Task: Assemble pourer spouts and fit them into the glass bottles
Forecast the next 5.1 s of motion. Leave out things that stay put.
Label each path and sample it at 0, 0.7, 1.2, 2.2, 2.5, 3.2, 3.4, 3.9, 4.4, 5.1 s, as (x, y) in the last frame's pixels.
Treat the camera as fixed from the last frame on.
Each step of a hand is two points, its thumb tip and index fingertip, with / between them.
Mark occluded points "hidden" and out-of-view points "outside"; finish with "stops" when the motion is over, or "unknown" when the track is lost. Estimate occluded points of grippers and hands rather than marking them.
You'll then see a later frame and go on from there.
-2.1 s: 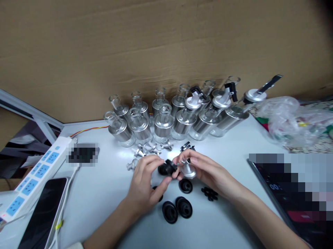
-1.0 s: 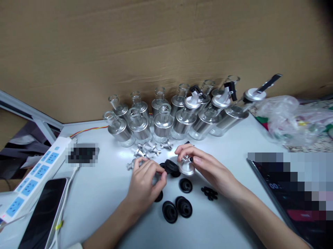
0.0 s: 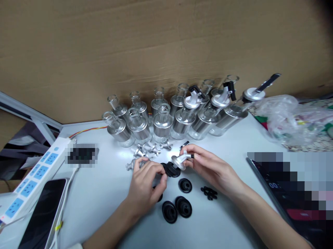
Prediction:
silver pourer spout: (181, 161) (178, 171) (180, 177) (172, 175) (172, 172) (170, 171) (170, 171) (169, 170) (169, 172) (170, 178)
black round stopper: (172, 169) (174, 180) (177, 187) (168, 183) (172, 179) (172, 177) (172, 178) (171, 178) (170, 179) (171, 185)
left hand: (161, 173)/(164, 177) (167, 184)/(172, 169) (168, 188)/(179, 174) (163, 187)/(175, 173) (170, 183)/(174, 169) (166, 183)/(166, 177) (167, 183)/(166, 177) (167, 182)/(165, 177) (166, 184)/(164, 180) (168, 188)/(163, 188)
right hand: (193, 153)/(183, 154) (190, 159)/(179, 161) (187, 162)/(176, 165) (177, 166)/(172, 164) (174, 184)/(170, 175) (178, 182)/(168, 169) (179, 181)/(166, 170) (179, 182)/(167, 171) (179, 185)/(170, 174) (180, 191)/(179, 185)

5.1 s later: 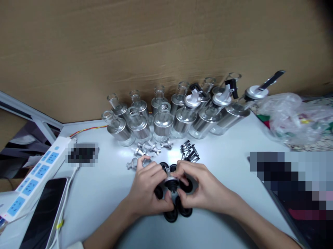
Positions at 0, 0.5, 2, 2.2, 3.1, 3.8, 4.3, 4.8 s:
silver pourer spout: (171, 177) (170, 168) (165, 167) (167, 166) (165, 168) (165, 165) (168, 172) (170, 173)
black round stopper: (172, 185) (172, 177) (163, 177) (163, 176) (157, 173) (159, 177) (162, 181) (164, 181)
black flip lever: hidden hidden (178, 161) (180, 173) (177, 183) (181, 166) stops
left hand: (168, 188)/(163, 188) (165, 180)/(168, 173) (162, 177)/(169, 170) (159, 176)/(169, 169) (164, 178)/(169, 178) (166, 172)/(170, 170) (167, 175)/(172, 169) (172, 180)/(174, 169)
right hand: (181, 191)/(180, 184) (175, 184)/(176, 174) (185, 165)/(183, 168) (184, 173)/(182, 176) (184, 181)/(184, 175) (180, 168)/(179, 164) (180, 163)/(179, 163) (178, 163)/(176, 160)

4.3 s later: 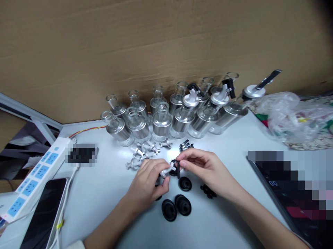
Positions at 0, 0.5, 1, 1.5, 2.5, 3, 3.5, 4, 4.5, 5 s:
silver pourer spout: (167, 171) (169, 172) (169, 171) (170, 171) (172, 172) (170, 172) (171, 173) (173, 177) stops
black flip lever: (177, 168) (177, 166) (178, 164) (177, 165) (178, 167) (178, 166) (178, 167) (180, 171) (182, 172) (183, 173)
left hand: (166, 174)/(171, 169) (171, 179)/(172, 169) (170, 178)/(172, 165) (170, 178)/(173, 167) (172, 178)/(175, 169) (173, 183)/(174, 167) (174, 185)/(175, 168) (177, 192)/(177, 172) stops
right hand: (178, 162)/(177, 163) (177, 162)/(175, 160) (178, 162)/(175, 156) (176, 164)/(176, 161) (176, 165)/(181, 165) (178, 169)/(176, 161) (178, 171)/(179, 164) (182, 172)/(185, 168) (182, 170)/(178, 170) (183, 173)/(179, 171)

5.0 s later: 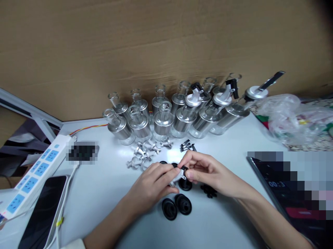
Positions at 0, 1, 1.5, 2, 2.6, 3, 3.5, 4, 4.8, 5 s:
silver pourer spout: (177, 177) (170, 177) (171, 176) (166, 169) (171, 101) (165, 102) (165, 103) stops
black round stopper: hidden hidden hidden (160, 180) (167, 107) hidden hidden hidden hidden hidden
black flip lever: (184, 172) (178, 175) (179, 176) (179, 175) hidden hidden hidden hidden (169, 93) (169, 93)
left hand: (178, 191)/(181, 172) (173, 184)/(173, 171) (170, 180)/(173, 173) (173, 184)/(169, 162) (166, 174)/(168, 171) (167, 176)/(161, 190) (168, 177)/(160, 191) (167, 176)/(159, 188) (170, 176)/(164, 187) (168, 173)/(167, 177)
right hand: (184, 172)/(180, 170) (179, 178)/(177, 172) (177, 187)/(177, 175) (179, 184)/(179, 173) (177, 84)/(168, 88) (165, 87)/(160, 93) (163, 88)/(162, 95) (160, 93)/(158, 99) (189, 158)/(185, 169) (192, 158)/(186, 165)

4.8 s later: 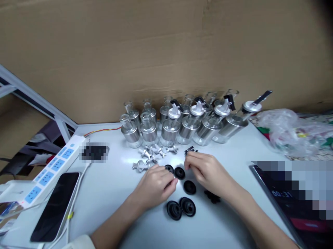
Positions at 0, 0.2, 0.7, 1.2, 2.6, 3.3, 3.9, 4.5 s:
black round stopper: (180, 173) (180, 173) (180, 173) (178, 183) hidden (177, 184) stops
silver pourer spout: (139, 166) (139, 166) (139, 166) (139, 166) hidden (156, 181) hidden hidden
left hand: (176, 177)/(169, 188) (173, 174)/(172, 179) (170, 170)/(169, 162) (172, 174)/(174, 179) (155, 162)/(161, 166) (150, 160)/(156, 162) (158, 166)/(163, 166) (154, 166)/(165, 152)
right hand: (194, 161)/(190, 171) (196, 162)/(191, 169) (187, 164)/(181, 166) (187, 180)/(180, 188) (165, 196)/(161, 179) (168, 187)/(160, 172) (184, 165)/(174, 154) (175, 169)/(168, 161)

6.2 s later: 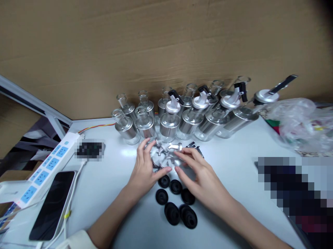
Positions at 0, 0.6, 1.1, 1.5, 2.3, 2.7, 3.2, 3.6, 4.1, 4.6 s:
silver pourer spout: (175, 147) (183, 153) (182, 169) (174, 171) (174, 169) (174, 169) (177, 171) (180, 173) stops
small black spout tip: hidden hidden hidden hidden (196, 203) (194, 195) (192, 163) (190, 161) (187, 161) (189, 164)
left hand: (167, 165)/(155, 141) (161, 161)/(158, 146) (173, 179)/(178, 170) (170, 178)/(172, 170) (170, 176)/(173, 169) (170, 176)/(172, 168) (170, 177)/(177, 170) (170, 179)/(179, 171) stops
right hand: (178, 166)/(170, 154) (183, 160)/(183, 153) (182, 164)/(184, 169) (205, 170)/(206, 177) (205, 200)/(201, 195) (200, 193)/(195, 193) (195, 165)/(189, 164) (194, 162)/(186, 162) (191, 161)/(181, 159) (189, 163)/(177, 163)

